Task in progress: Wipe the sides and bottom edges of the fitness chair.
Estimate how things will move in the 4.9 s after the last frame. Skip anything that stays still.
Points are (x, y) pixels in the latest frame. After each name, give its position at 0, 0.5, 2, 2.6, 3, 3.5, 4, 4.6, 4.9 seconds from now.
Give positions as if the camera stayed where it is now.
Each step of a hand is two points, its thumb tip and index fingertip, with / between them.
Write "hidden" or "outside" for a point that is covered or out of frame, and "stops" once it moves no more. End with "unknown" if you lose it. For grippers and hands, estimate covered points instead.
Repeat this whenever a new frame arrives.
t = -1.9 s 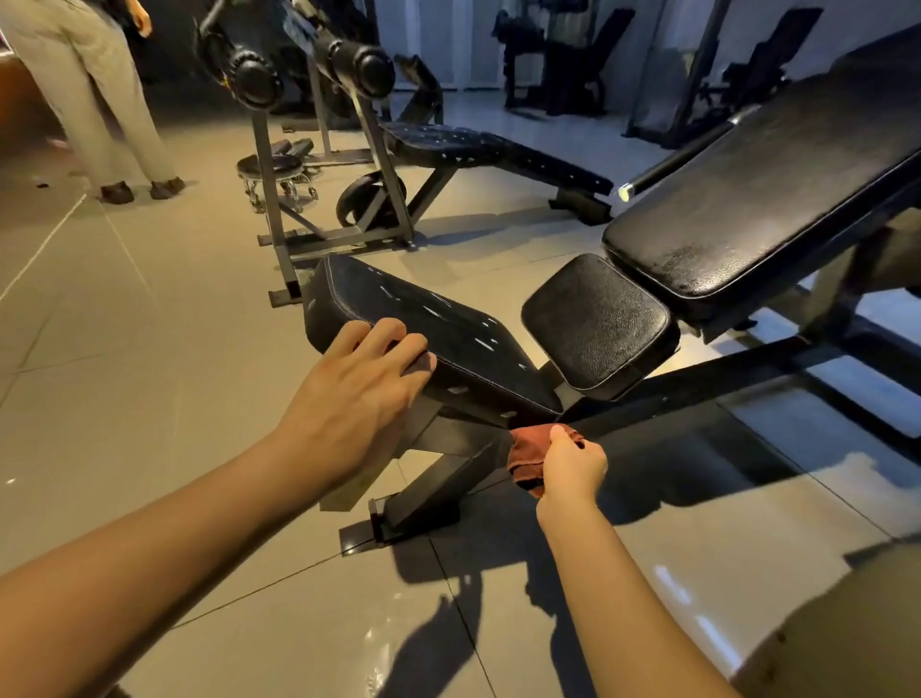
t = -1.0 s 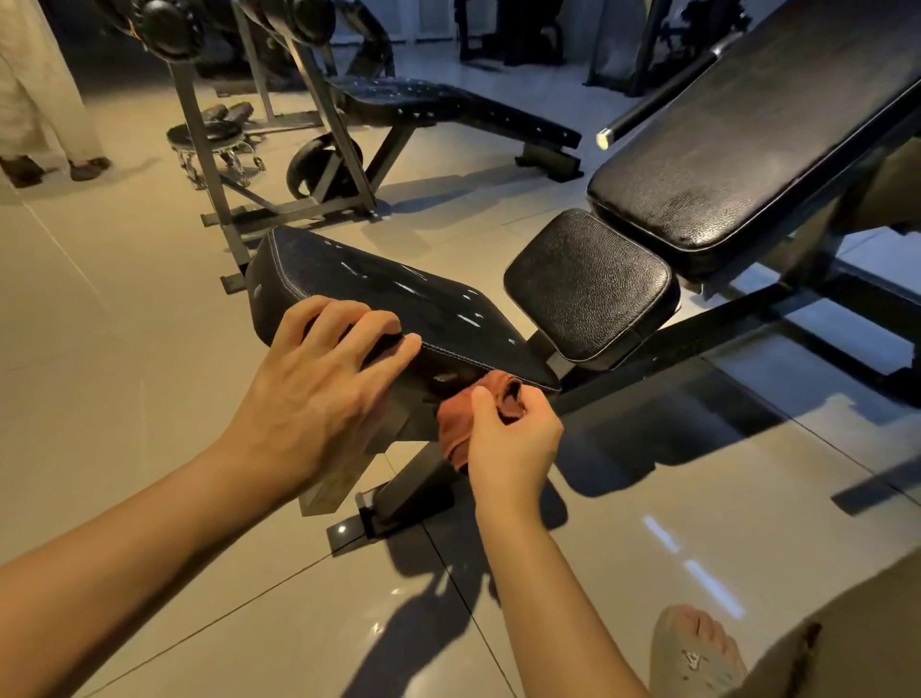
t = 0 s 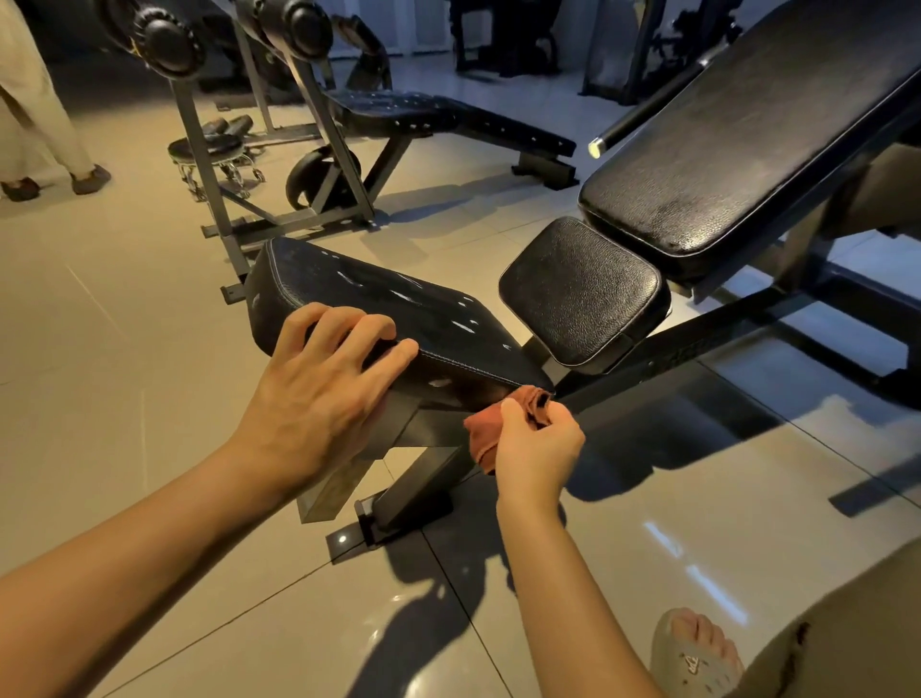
reddish-brown cleaning cloth: (498, 425) (478, 422) (463, 422) (496, 421) (478, 421) (448, 422) (411, 405) (465, 422) (452, 417)
left hand: (375, 386)/(392, 331) (376, 388)/(393, 332) (379, 388)/(394, 333) (335, 366)/(339, 299) (319, 371)/(303, 294) (328, 358)/(311, 295) (330, 359)/(311, 296) (325, 358)/(308, 297) (324, 356)/(308, 296)
right hand: (516, 397)/(512, 399) (507, 395)/(507, 398) (484, 395)/(489, 393) (513, 392)/(512, 391) (492, 389)/(491, 392) (465, 391)/(477, 384) (432, 378)/(433, 379) (483, 388)/(479, 388) (473, 383)/(467, 390)

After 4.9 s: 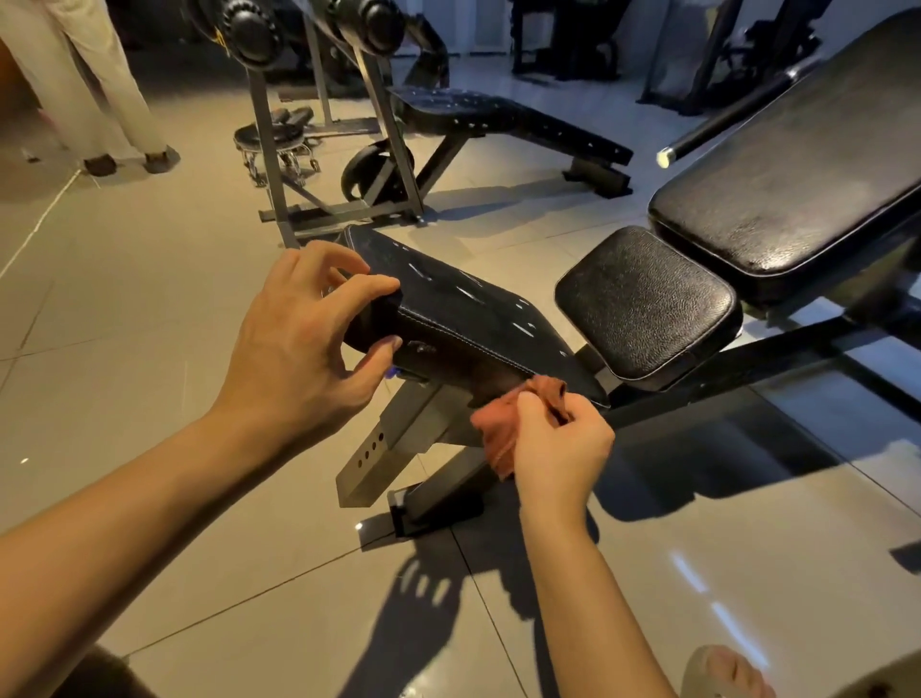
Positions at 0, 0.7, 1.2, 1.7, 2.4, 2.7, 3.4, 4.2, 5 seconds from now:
reddish-brown cleaning cloth: (508, 420) (506, 415) (525, 426) (557, 431) (390, 373) (407, 382) (388, 378) (431, 395) (481, 412)
left hand: (393, 346)/(384, 286) (393, 347)/(385, 283) (386, 353)/(381, 286) (390, 350)/(387, 284) (371, 316)/(359, 261) (369, 313)/(333, 261) (373, 309)/(342, 266) (372, 307)/(334, 270) (365, 308)/(329, 270)
right hand: (532, 388)/(525, 395) (537, 389)/(530, 398) (549, 394)/(547, 401) (572, 407)/(579, 405) (414, 334)/(410, 341) (435, 345)/(432, 353) (414, 335)/(409, 356) (455, 353)/(448, 374) (507, 376)/(500, 395)

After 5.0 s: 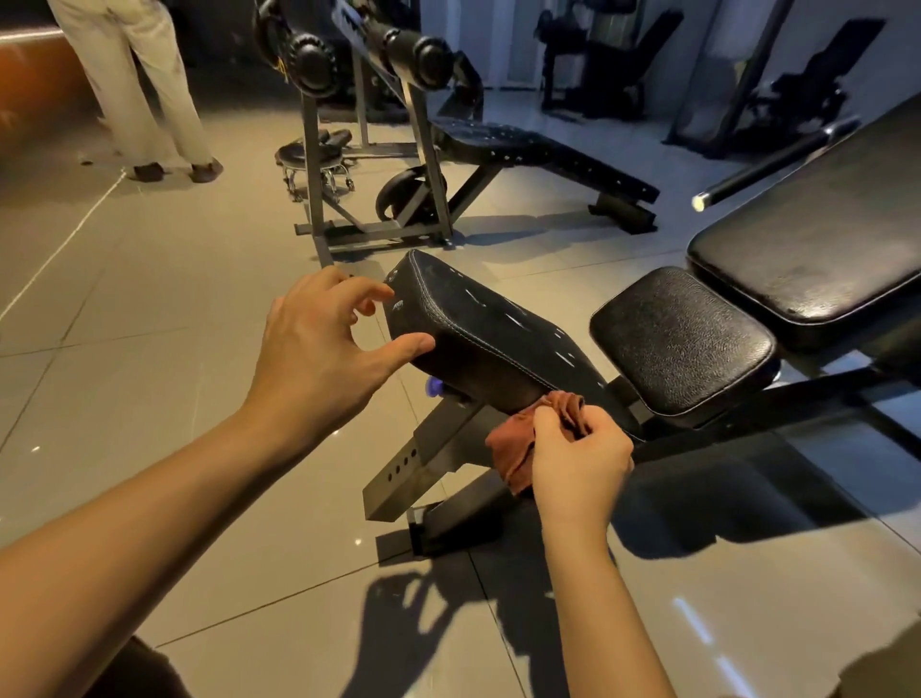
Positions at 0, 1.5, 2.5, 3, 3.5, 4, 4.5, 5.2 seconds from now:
reddish-brown cleaning cloth: (525, 436) (446, 341) (346, 348) (368, 313) (368, 313) (374, 339) (383, 330) (369, 301)
left hand: (434, 329)/(395, 291) (439, 341)/(431, 317) (356, 285)/(354, 291) (389, 275)/(385, 271) (392, 284)/(393, 279) (402, 298)/(406, 292) (406, 300)/(410, 295) (393, 254)/(391, 255)
right hand: (552, 403)/(545, 420) (484, 312)/(470, 304) (442, 300)/(440, 265) (427, 338)/(426, 277) (430, 336)/(428, 269) (430, 337)/(424, 261) (431, 337)/(423, 260) (434, 330)/(423, 263)

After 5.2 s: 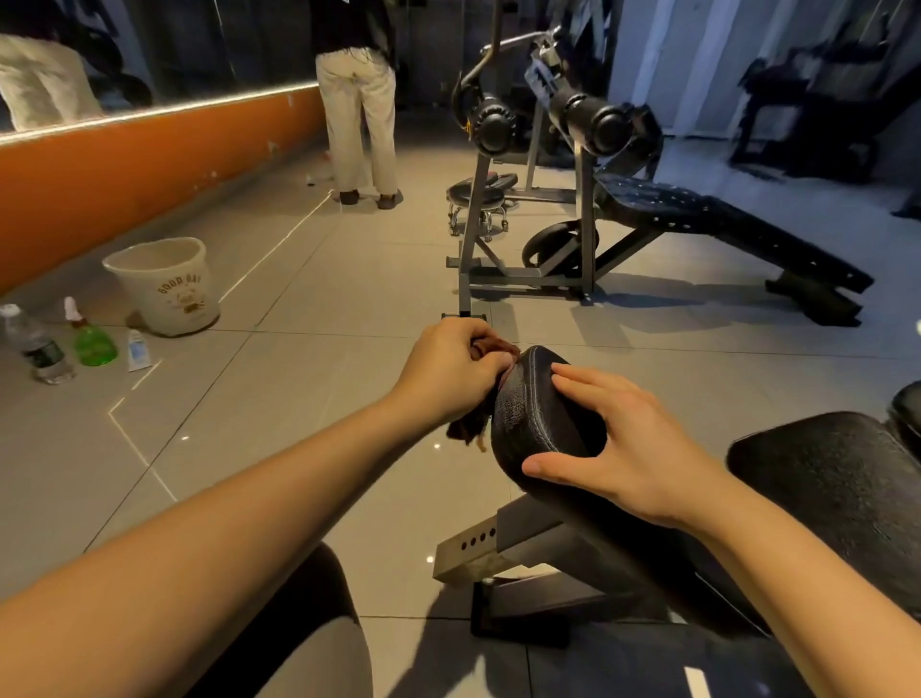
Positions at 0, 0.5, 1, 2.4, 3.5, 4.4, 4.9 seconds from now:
reddish-brown cleaning cloth: (481, 389) (483, 388) (479, 385) (482, 421) (478, 392) (452, 403) (499, 350)
left hand: (513, 350)/(512, 348) (512, 356)/(511, 353) (512, 350)/(513, 348) (509, 391)/(511, 388) (506, 359)/(502, 355) (476, 357)/(473, 360) (509, 332)/(506, 320)

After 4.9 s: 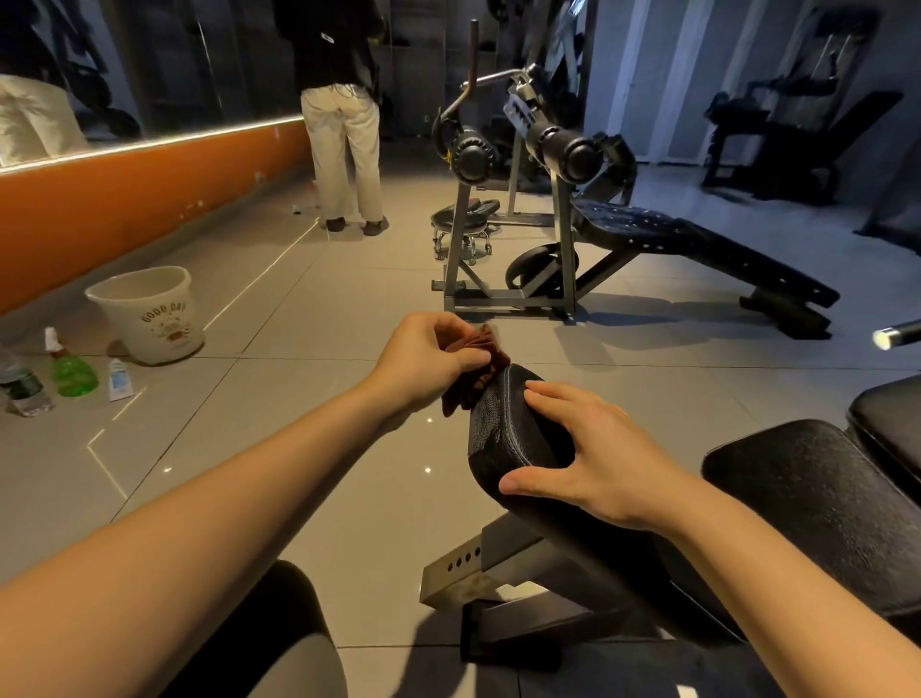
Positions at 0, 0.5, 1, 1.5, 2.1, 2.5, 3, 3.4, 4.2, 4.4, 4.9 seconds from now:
reddish-brown cleaning cloth: (475, 368) (466, 418) (450, 372) (469, 432) (494, 467) (555, 467) (625, 413) (632, 406) (588, 419) (587, 418) (570, 396)
left hand: (485, 351)/(481, 339) (475, 399)/(480, 388) (463, 359)/(461, 346) (475, 410)/(479, 402) (508, 417)/(504, 417) (562, 425)/(556, 422) (593, 368)/(641, 399) (593, 376)/(618, 380) (568, 478)/(512, 381) (551, 480)/(514, 382) (551, 482)/(510, 384)
right hand: (497, 477)/(514, 381) (495, 479)/(510, 382) (520, 500)/(523, 387) (567, 451)/(537, 392) (615, 419)/(586, 384) (644, 404)/(616, 377) (638, 416)/(626, 379) (662, 380)/(642, 381) (580, 406)/(578, 398) (580, 390)/(572, 385) (564, 379)/(552, 374)

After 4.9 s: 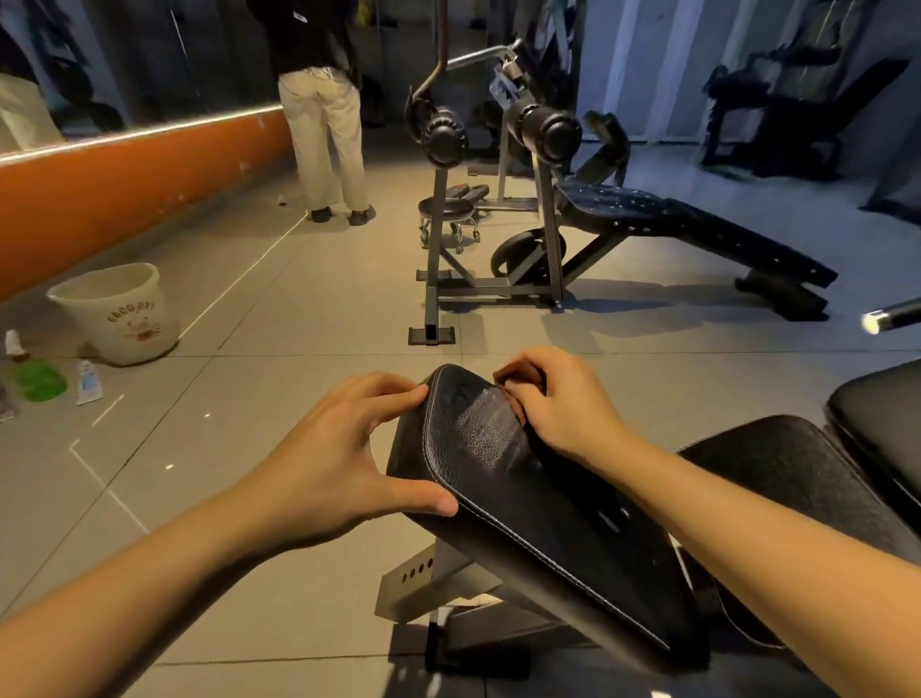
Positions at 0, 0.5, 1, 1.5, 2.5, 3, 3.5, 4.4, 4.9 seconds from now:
reddish-brown cleaning cloth: (515, 397) (481, 436) (501, 475) (516, 406) (508, 495) (559, 443) (538, 434) (475, 430) (490, 388)
left hand: (459, 507)/(439, 387) (459, 507)/(441, 387) (467, 503)/(425, 401) (472, 503)/(421, 422) stops
right hand: (508, 378)/(496, 373) (479, 421)/(455, 407) (498, 472)/(468, 450) (509, 386)/(494, 377) (498, 482)/(476, 466) (548, 420)/(543, 418) (531, 423)/(523, 416) (469, 405)/(445, 386) (494, 391)/(470, 374)

